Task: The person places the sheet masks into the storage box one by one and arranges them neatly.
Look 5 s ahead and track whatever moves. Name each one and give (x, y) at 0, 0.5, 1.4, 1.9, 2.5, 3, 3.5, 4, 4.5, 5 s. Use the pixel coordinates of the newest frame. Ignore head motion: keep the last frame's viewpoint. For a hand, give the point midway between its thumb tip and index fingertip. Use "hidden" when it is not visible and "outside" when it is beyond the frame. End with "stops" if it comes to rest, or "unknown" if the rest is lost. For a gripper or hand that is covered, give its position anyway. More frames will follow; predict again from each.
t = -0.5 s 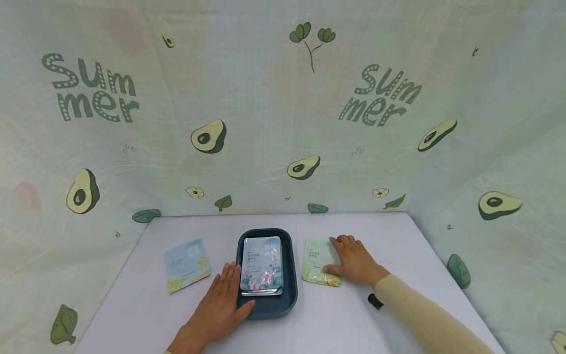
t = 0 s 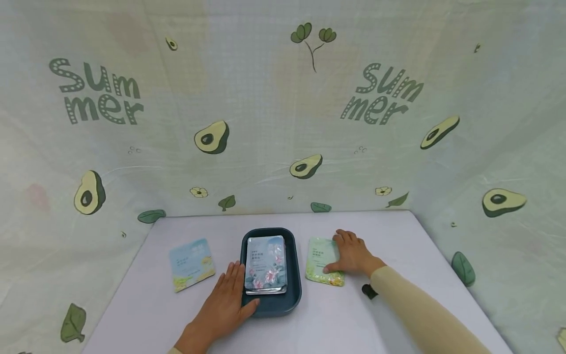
green sheet mask packet: (325, 262) (326, 262) (322, 251) (324, 254) (327, 246) (323, 239) (296, 239) (268, 254) (264, 259) (264, 260)
right hand: (331, 257) (329, 258) (326, 249) (331, 246) (335, 237) (331, 229) (304, 230) (276, 243) (274, 248) (287, 243)

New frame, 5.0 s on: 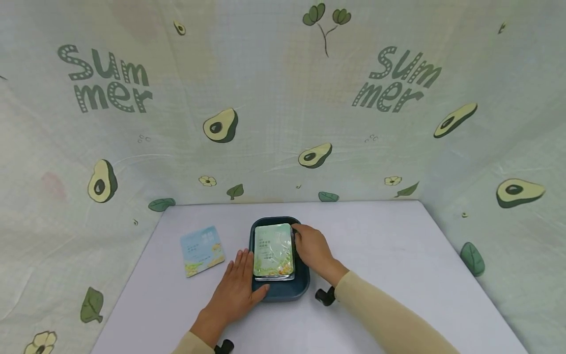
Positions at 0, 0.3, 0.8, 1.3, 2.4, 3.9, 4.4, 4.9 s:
light blue sheet mask packet with yellow flowers: (203, 251) (203, 251) (203, 251) (201, 252) (221, 264) (219, 247) stops
right hand: (295, 233) (303, 248) (301, 270) stops

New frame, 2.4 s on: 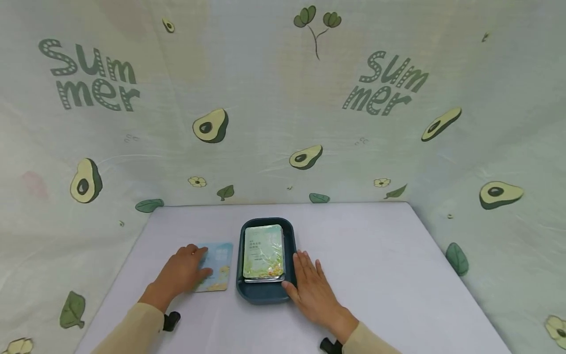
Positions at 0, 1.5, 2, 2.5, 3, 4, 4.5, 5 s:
light blue sheet mask packet with yellow flowers: (210, 266) (209, 249) (211, 249) (212, 247) (210, 253) (214, 242) (243, 242) (262, 245)
left hand: (206, 266) (202, 242) (202, 242) (200, 237) (197, 243) (198, 232) (227, 230) (250, 233)

